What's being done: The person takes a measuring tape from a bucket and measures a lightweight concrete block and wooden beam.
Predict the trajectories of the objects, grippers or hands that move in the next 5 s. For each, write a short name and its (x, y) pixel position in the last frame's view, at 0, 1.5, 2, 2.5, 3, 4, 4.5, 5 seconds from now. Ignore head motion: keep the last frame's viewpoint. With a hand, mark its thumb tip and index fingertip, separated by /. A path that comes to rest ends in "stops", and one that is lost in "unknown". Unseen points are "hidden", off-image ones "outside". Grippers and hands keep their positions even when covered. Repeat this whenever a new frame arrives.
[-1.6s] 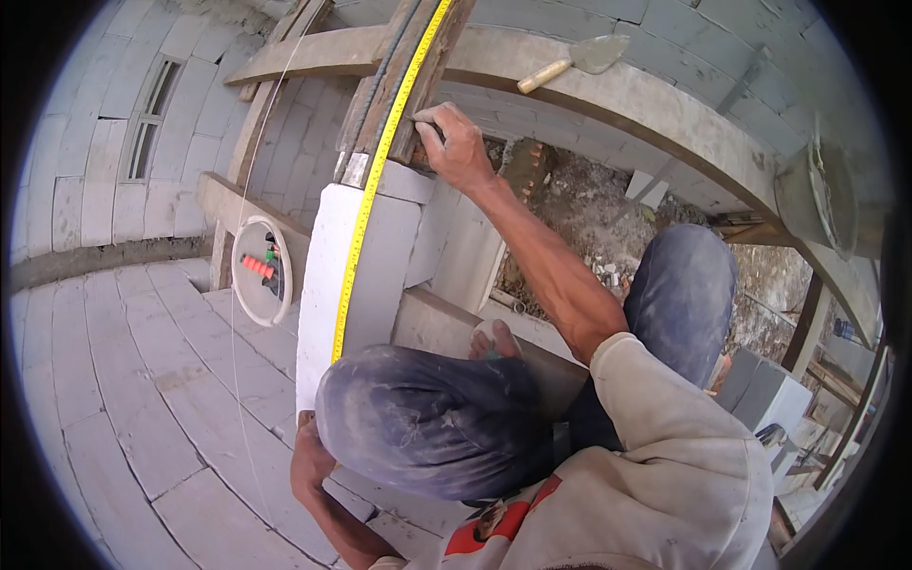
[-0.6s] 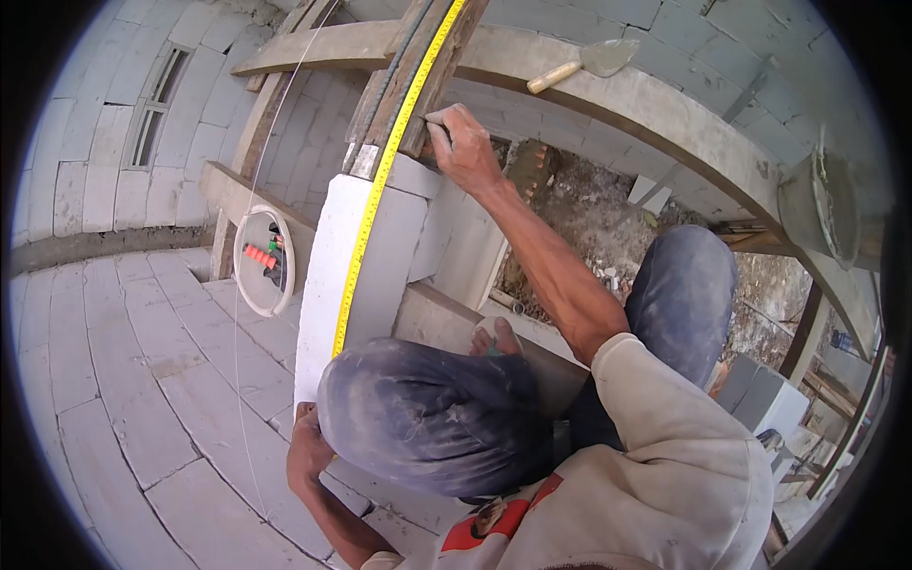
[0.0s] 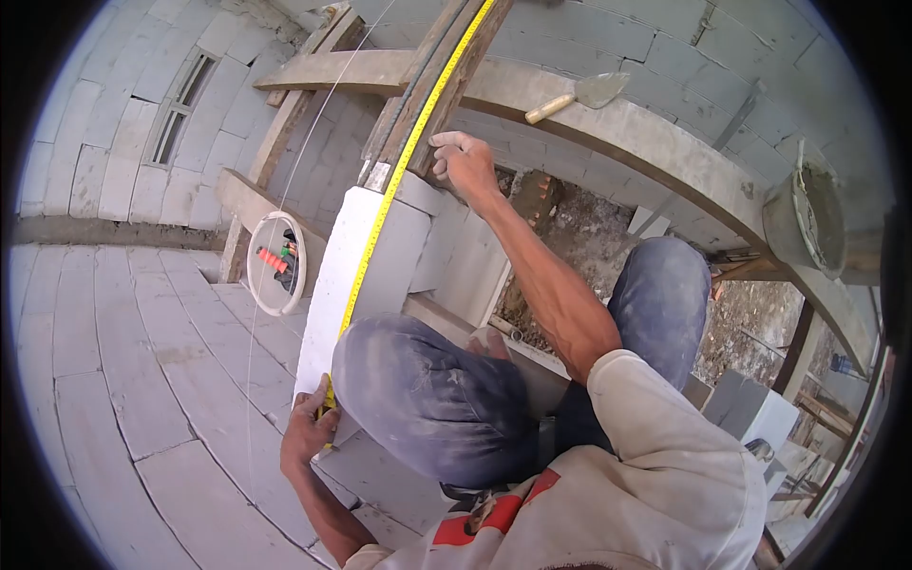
yellow and black tape measure: (326, 413) (484, 231) (472, 224) (771, 195) (773, 327) (728, 507) (730, 506) hidden
left hand: (334, 417)/(325, 380) (462, 271)/(469, 253) (459, 199)/(476, 181) (811, 206)/(764, 145) (769, 301)/(756, 251) (718, 320)/(732, 292) (690, 295)/(709, 276) (678, 286)/(677, 276)
right hand: (437, 144)/(437, 144) (487, 232)/(523, 223) (682, 198)/(675, 184) (764, 253)/(753, 173) (793, 315)/(777, 294) (751, 500)/(734, 503) (750, 501)/(732, 513) (753, 499)/(758, 500)

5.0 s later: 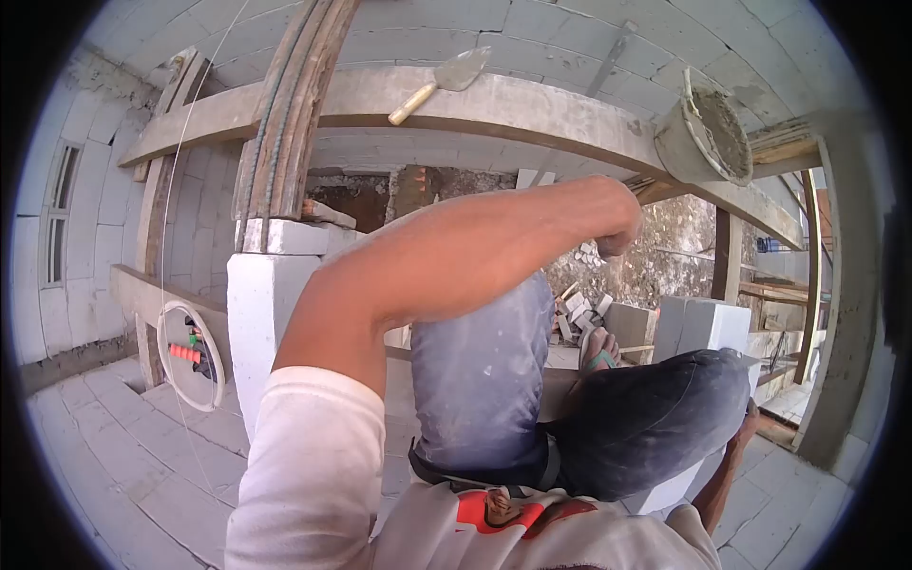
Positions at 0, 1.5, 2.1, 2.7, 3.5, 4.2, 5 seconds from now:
left hand: (598, 249)/(593, 239) (597, 220)/(591, 196) (610, 185)/(586, 157) (253, 176)/(225, 157) (236, 185)/(236, 188) (247, 189)/(250, 186) (608, 280)/(576, 243)
right hand: (739, 398)/(746, 397) (585, 359)/(581, 352) (582, 350)/(579, 346) (580, 350)/(577, 348) (575, 354)/(578, 350) (572, 351)/(574, 346) (598, 345)/(597, 338)

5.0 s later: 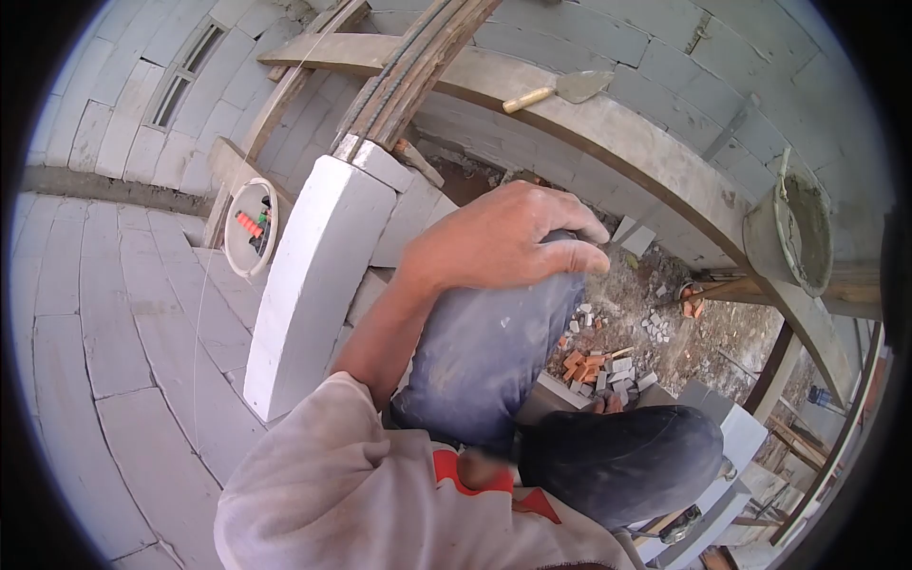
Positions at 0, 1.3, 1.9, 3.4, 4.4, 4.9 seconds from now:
left hand: (598, 267)/(592, 235) (601, 252)/(611, 244) (613, 255)/(621, 249) (604, 262)/(604, 239) (397, 112)/(353, 90) (395, 112)/(353, 79)
right hand: (607, 392)/(609, 385) (607, 401)/(613, 395) (604, 387)/(611, 381) (745, 448)/(747, 439) (736, 401)/(745, 391) (736, 407)/(753, 391)

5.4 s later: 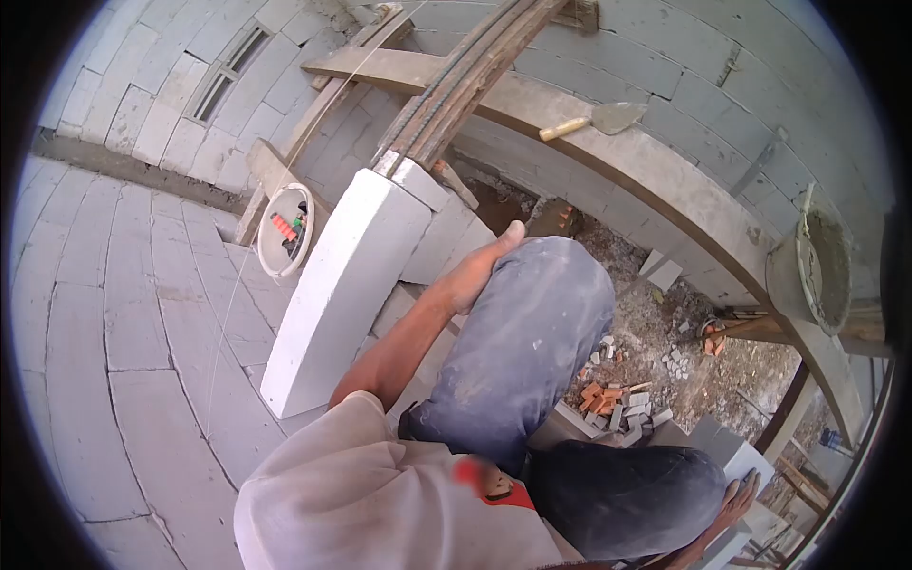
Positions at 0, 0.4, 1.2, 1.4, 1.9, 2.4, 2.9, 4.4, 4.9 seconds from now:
left hand: (515, 218)/(551, 249) (620, 315)/(598, 294) (641, 305)/(624, 295) (639, 302)/(622, 299) (648, 308)/(629, 290) (642, 303)/(621, 292) (627, 295)/(607, 282) (622, 293)/(604, 283) (616, 284)/(601, 283)

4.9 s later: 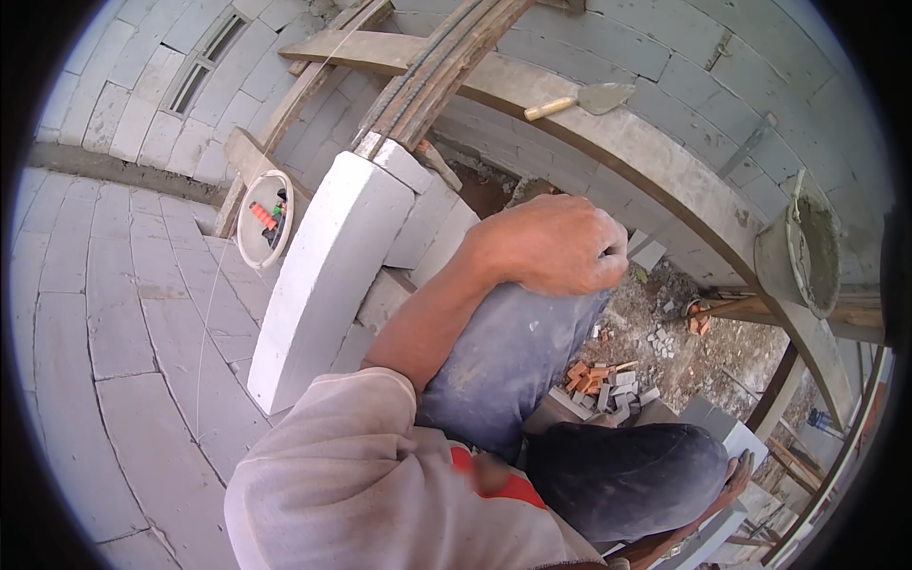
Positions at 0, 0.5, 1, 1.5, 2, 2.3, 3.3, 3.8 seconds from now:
left hand: (614, 265)/(597, 265) (611, 260)/(603, 262) (612, 261)/(607, 266) (610, 260)/(603, 263) (610, 261)/(594, 264) (609, 261)/(596, 263) (625, 255)/(617, 270) (627, 255)/(622, 263)

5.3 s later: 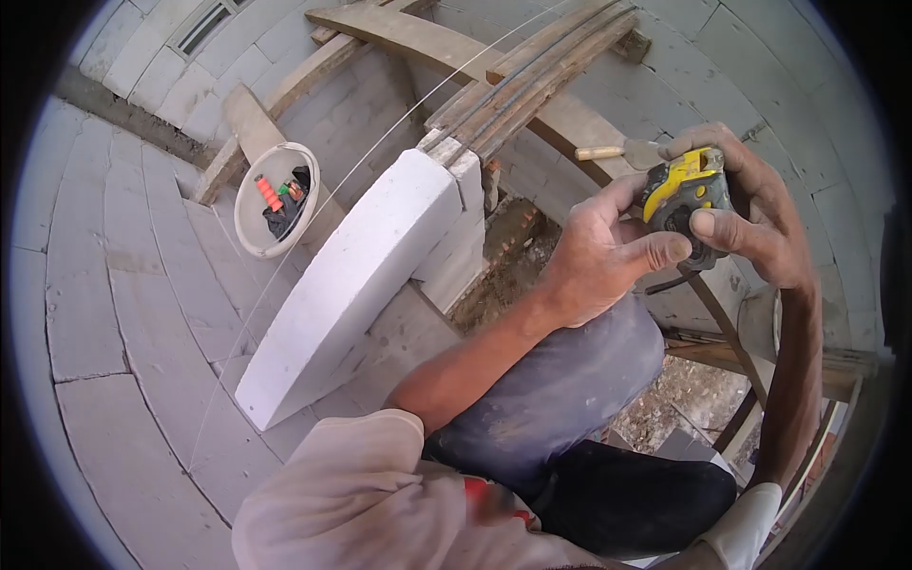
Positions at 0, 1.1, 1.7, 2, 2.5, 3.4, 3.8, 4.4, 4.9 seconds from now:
yellow and black tape measure: (687, 207) (371, 373) (326, 412) (323, 382) (322, 372) (308, 370) stops
left hand: (687, 245)/(667, 182) (387, 372)/(360, 330) (316, 408)/(308, 380) (326, 388)/(317, 356) (327, 377)/(317, 346) (322, 375)/(313, 341) stops
right hand: (703, 223)/(683, 150) (393, 357)/(373, 329) (471, 167)/(471, 165) (442, 178)/(454, 176) (446, 179)/(452, 178) stops

